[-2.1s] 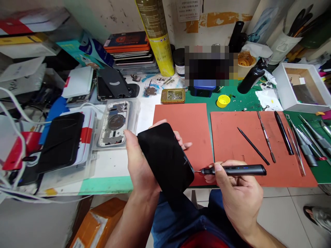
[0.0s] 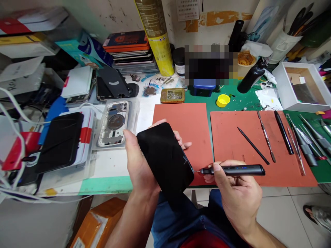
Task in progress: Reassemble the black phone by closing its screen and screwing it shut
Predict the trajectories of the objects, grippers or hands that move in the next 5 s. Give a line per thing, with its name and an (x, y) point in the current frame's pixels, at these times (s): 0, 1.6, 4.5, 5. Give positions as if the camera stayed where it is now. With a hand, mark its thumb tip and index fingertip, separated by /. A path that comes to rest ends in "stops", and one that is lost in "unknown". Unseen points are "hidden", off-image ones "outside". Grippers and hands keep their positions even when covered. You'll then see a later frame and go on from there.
black phone: (165, 160) (165, 160) (133, 183) (112, 208)
left hand: (120, 128)/(167, 123) (120, 129)/(165, 123) (56, 119)/(135, 121) (27, 139)/(120, 134)
right hand: (214, 163)/(216, 168) (219, 164)/(223, 167) unknown

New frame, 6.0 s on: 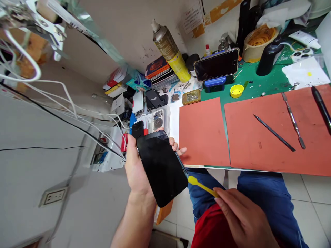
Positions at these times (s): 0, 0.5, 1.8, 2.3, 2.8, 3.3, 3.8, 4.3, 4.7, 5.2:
black phone: (162, 167) (164, 168) (164, 166) (162, 167) (167, 162) (176, 155) (179, 154) (182, 152) stops
yellow brush: (209, 191) (221, 192) (253, 165) (284, 147) outside stops
left hand: (131, 135)/(163, 132) (130, 135)/(164, 132) (131, 134)/(163, 131) (126, 138)/(157, 129) (135, 134)/(161, 129) (140, 134)/(169, 129) (142, 133)/(173, 130) (145, 127)/(174, 124) (142, 130)/(174, 124) (143, 127)/(174, 121)
right hand: (225, 197)/(215, 188) (230, 199)/(219, 192) (257, 182)/(251, 170) unknown

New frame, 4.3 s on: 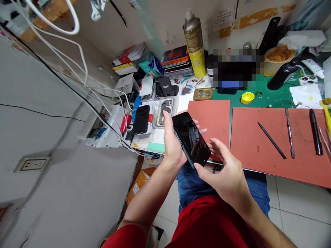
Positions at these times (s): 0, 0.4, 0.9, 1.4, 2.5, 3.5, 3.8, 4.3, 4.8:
black phone: (191, 140) (191, 139) (192, 140) (193, 140) (198, 138) (200, 139) (199, 142) (202, 144) (200, 141)
left hand: (162, 110)/(189, 113) (159, 111)/(190, 113) (161, 108)/(190, 110) (167, 106)/(195, 112) (177, 104)/(200, 112) (187, 108)/(196, 109) (177, 107)/(203, 112) (187, 109)/(203, 116) (200, 116)/(201, 114)
right hand: (198, 162)/(208, 139) (199, 162)/(210, 140) (201, 163)/(212, 140) (209, 163)/(211, 144) (211, 162)/(214, 144) (219, 162)/(218, 142) (223, 163)/(220, 145) (223, 166)/(221, 146) (218, 165)/(220, 145)

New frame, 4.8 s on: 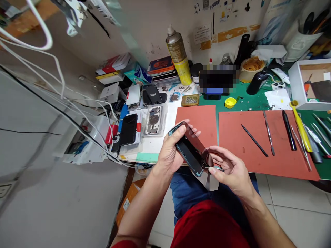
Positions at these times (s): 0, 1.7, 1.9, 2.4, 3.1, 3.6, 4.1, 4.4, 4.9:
black phone: (189, 148) hidden hidden (157, 144) (150, 145) (152, 145) (155, 145) (156, 147) (158, 145)
yellow brush: (301, 127) (301, 127) (302, 121) (269, 136) (207, 166) (205, 163) (209, 167) (210, 166) (204, 168)
right hand: (209, 171)/(209, 151) (308, 134)/(310, 132) (293, 123)/(304, 118) unknown

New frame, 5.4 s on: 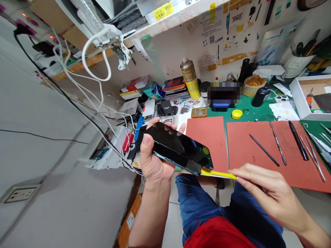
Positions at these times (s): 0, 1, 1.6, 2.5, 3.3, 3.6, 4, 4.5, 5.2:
black phone: (178, 148) (174, 150) (175, 150) (176, 150) (181, 149) (194, 157) (196, 156) (198, 152) (199, 151)
yellow brush: (223, 175) (222, 181) (231, 179) (233, 179) (314, 136) (306, 137) stops
left hand: (145, 132)/(158, 120) (140, 135)/(155, 121) (138, 135)/(156, 121) (139, 135)/(155, 121) (153, 132)/(165, 125) (180, 139)/(184, 131) (169, 132)/(188, 130) (165, 126)/(191, 129) (167, 127)/(192, 128)
right hand: (233, 179)/(220, 172) (243, 183)/(229, 183) (240, 180)/(227, 175) (240, 175)/(228, 174) (299, 144)/(299, 139) (209, 185)/(207, 148) (214, 176)/(209, 151) (221, 166)/(211, 150) (219, 158)/(209, 150)

